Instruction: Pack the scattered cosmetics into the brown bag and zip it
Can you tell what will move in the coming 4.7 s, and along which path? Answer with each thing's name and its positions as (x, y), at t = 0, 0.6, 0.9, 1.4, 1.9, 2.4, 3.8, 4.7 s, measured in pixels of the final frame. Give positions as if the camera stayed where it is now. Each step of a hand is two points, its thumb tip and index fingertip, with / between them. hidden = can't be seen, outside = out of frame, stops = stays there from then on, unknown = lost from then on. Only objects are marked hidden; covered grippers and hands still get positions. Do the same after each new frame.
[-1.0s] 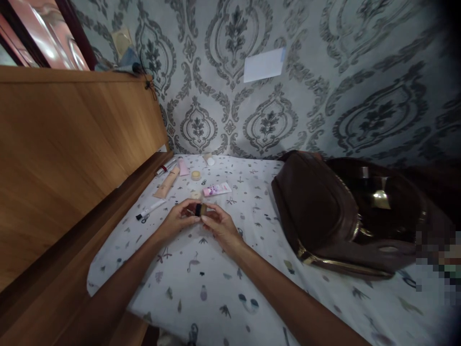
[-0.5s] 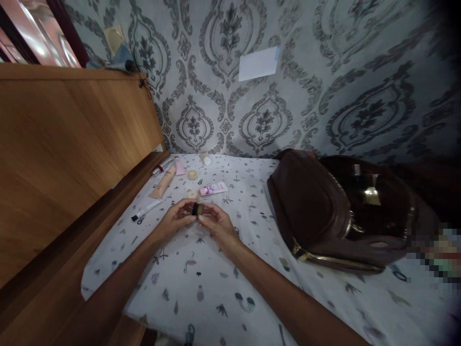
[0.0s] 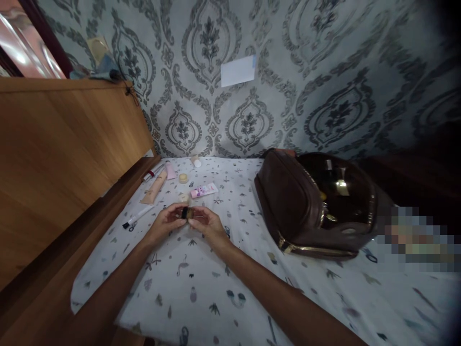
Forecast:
amber jar with black lid: (187, 212) (189, 215) (190, 218) (191, 218) (191, 218) (192, 218) (226, 211) (283, 188)
left hand: (186, 221)/(187, 206) (186, 216)/(191, 210) (188, 221)/(192, 212) (189, 221)/(192, 212) (189, 221)/(192, 212) (190, 221)/(192, 212) (223, 206)/(222, 210) (285, 183)/(278, 174)
right hand: (187, 221)/(191, 210) (188, 224)/(191, 211) (200, 229)/(198, 214) (218, 244)/(209, 239) (219, 245)/(211, 243) (220, 245)/(212, 243) (233, 225)/(232, 217) (244, 242)/(235, 229)

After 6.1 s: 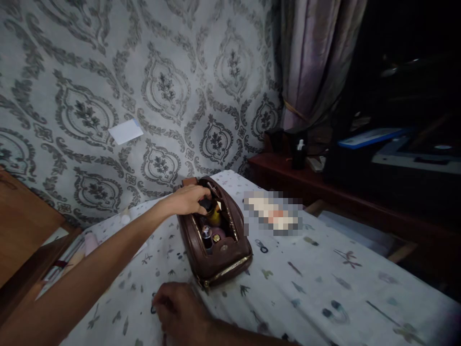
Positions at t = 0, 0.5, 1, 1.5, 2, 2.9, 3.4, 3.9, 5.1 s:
left hand: (205, 213)/(210, 202) (206, 214)/(211, 201) (213, 214)/(207, 202) (211, 216)/(208, 201) (210, 215)/(208, 197) (208, 275)/(223, 280) (188, 313)/(202, 299) (147, 300)/(156, 283) (108, 252)/(104, 248)

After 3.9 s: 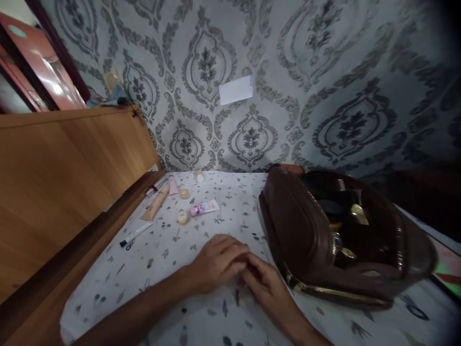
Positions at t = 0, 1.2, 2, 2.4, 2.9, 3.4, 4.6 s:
small white jar with cream-yellow lid: (184, 193) (185, 194) (182, 195) (199, 212) (205, 212) (227, 229) (252, 242)
left hand: (245, 263)/(252, 253) (187, 197)/(185, 194) (177, 198)/(186, 189) (195, 219)/(205, 207) (204, 216)/(209, 209) (225, 235)/(229, 225) (258, 251)/(257, 238)
right hand: (240, 266)/(235, 266) (221, 246)/(222, 254) (192, 215)/(195, 216) (203, 209)/(201, 210) (206, 209)/(206, 209) (233, 221)/(224, 227) (262, 249)/(256, 241)

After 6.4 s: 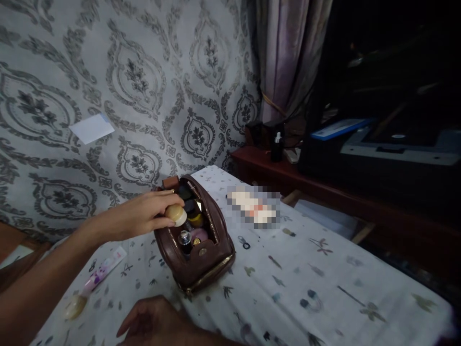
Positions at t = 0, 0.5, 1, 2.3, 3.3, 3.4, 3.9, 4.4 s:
small white jar with cream-yellow lid: (176, 214) (186, 216) (178, 209) (174, 198) hidden hidden hidden hidden
left hand: (175, 218)/(182, 214) (190, 221)/(185, 215) (183, 213)/(180, 211) (178, 233)/(177, 212) (171, 251)/(179, 238) stops
right hand: outside/(122, 337) outside/(122, 337) (121, 330)/(119, 343) (173, 202)/(177, 199) (191, 227)/(194, 226) (193, 227)/(197, 226) stops

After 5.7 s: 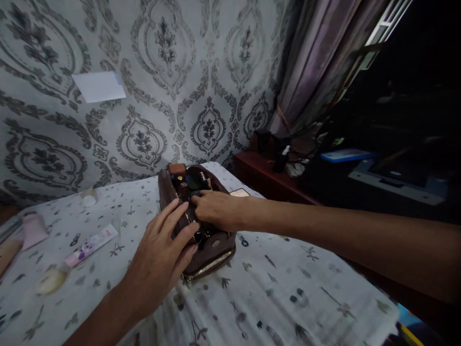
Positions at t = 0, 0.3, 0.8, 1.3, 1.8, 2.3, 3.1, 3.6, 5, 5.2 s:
left hand: (189, 239)/(199, 228) (189, 239)/(200, 228) (189, 240)/(199, 228) (189, 239)/(199, 228) (190, 240)/(199, 229) (190, 240)/(200, 228) (191, 241)/(200, 229) (190, 242)/(200, 228) (49, 279)/(52, 268) (49, 284)/(47, 279)
right hand: (205, 220)/(206, 222) (209, 219)/(207, 219) (203, 219)/(199, 216) (202, 219)/(198, 217) (201, 217)/(202, 218) (203, 209)/(195, 208) (215, 220)/(222, 223) (215, 220)/(224, 225) (93, 341)/(82, 345) (68, 330)/(73, 324)

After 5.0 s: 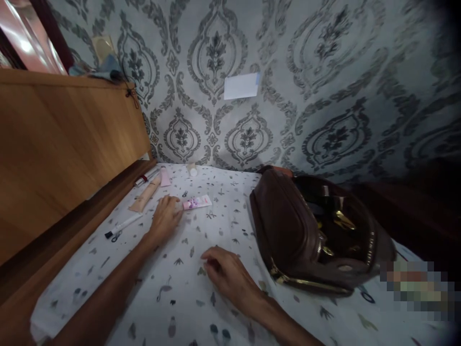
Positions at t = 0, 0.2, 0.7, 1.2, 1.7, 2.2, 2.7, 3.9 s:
cream jar with domed yellow lid: (177, 207) (176, 209) (198, 225) (205, 231) (210, 237) (210, 244) (279, 275) outside
left hand: (182, 210)/(182, 205) (179, 213)/(177, 210) (198, 235)/(199, 219) (206, 239)/(211, 224) (210, 246)/(211, 226) (217, 254)/(215, 242) (242, 236)/(239, 230) (244, 230)/(238, 227)
right hand: (209, 265)/(201, 263) (197, 247)/(195, 246) (204, 237)/(201, 228) (203, 239)/(208, 228) (203, 245)/(211, 230) (205, 259)/(214, 237) (277, 297)/(278, 264) outside

